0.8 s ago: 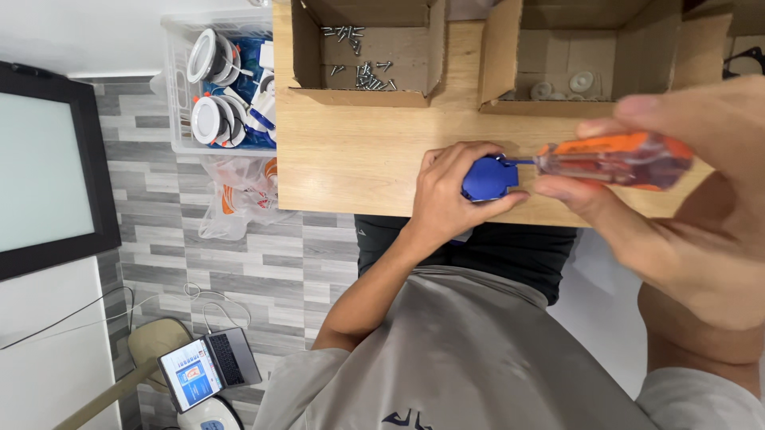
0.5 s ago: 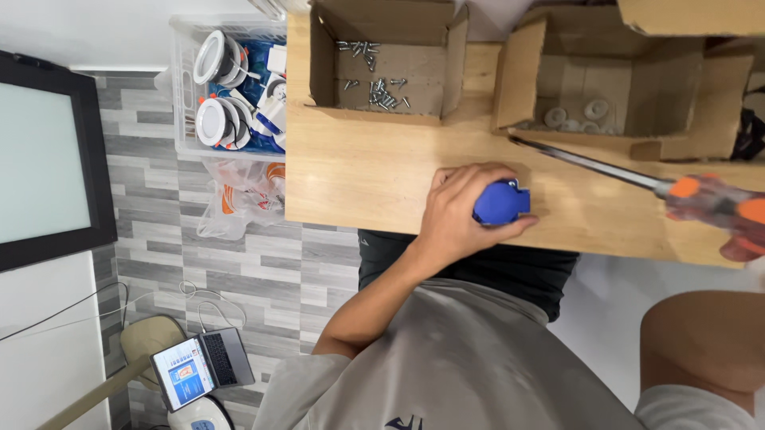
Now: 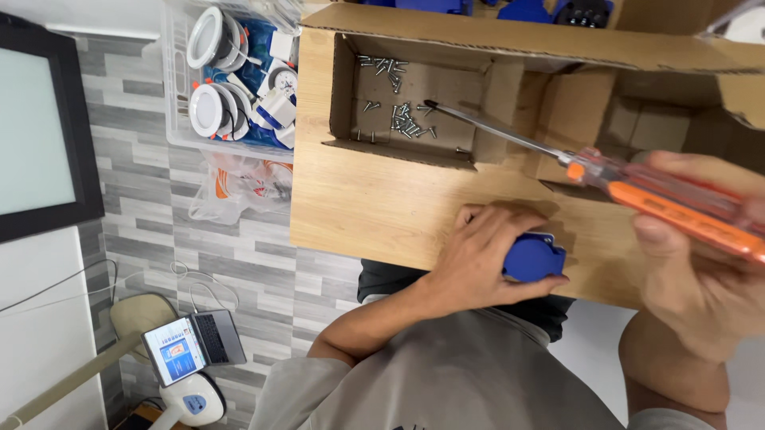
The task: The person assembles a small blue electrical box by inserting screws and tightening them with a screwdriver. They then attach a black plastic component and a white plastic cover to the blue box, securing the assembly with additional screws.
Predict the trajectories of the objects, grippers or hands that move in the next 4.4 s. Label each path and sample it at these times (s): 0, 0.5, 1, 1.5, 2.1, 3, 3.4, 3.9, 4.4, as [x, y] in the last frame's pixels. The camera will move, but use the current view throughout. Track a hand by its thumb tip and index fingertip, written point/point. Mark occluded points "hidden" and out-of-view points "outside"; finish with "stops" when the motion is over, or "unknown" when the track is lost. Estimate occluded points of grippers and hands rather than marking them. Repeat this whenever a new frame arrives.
orange-handled screwdriver: [598, 172] [555, 156] [636, 169] [722, 294] [699, 398] [691, 410] outside outside outside
small blue electrical box: [533, 259] [536, 259] [536, 253] [529, 242] [529, 242] [529, 242] [529, 242] [527, 242] [526, 235]
small silver screw: [423, 107] [423, 107] [446, 103] [490, 174] [484, 238] [486, 263] [490, 277] [546, 313] [581, 289]
left hand: [566, 292]/[545, 228] [569, 286]/[546, 228] [572, 302]/[547, 231] [488, 269]/[475, 228] [493, 295]/[495, 277] [492, 297]/[489, 301] [491, 295]/[495, 298] [520, 301]/[531, 280] [547, 292]/[552, 255]
right hand: [649, 218]/[695, 186] [586, 196]/[657, 174] [675, 212]/outside outside outside outside outside outside outside

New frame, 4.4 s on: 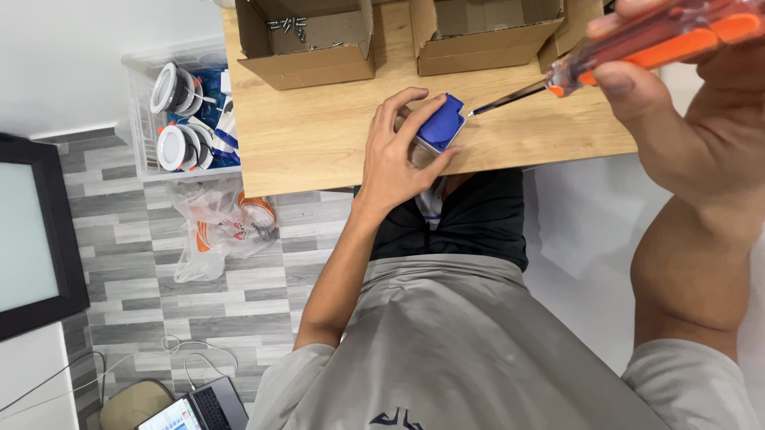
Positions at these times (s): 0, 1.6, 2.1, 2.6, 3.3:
orange-handled screwdriver: [580, 69] [515, 48] [506, 45] [508, 53] [519, 54]
left hand: [460, 152]/[443, 105] [483, 145]/[472, 112] stops
right hand: [604, 64]/[634, 33] [453, 49]/[576, 27] [503, 41]/[522, 27] [479, 19]/[562, 31] [490, 60]/[538, 56]

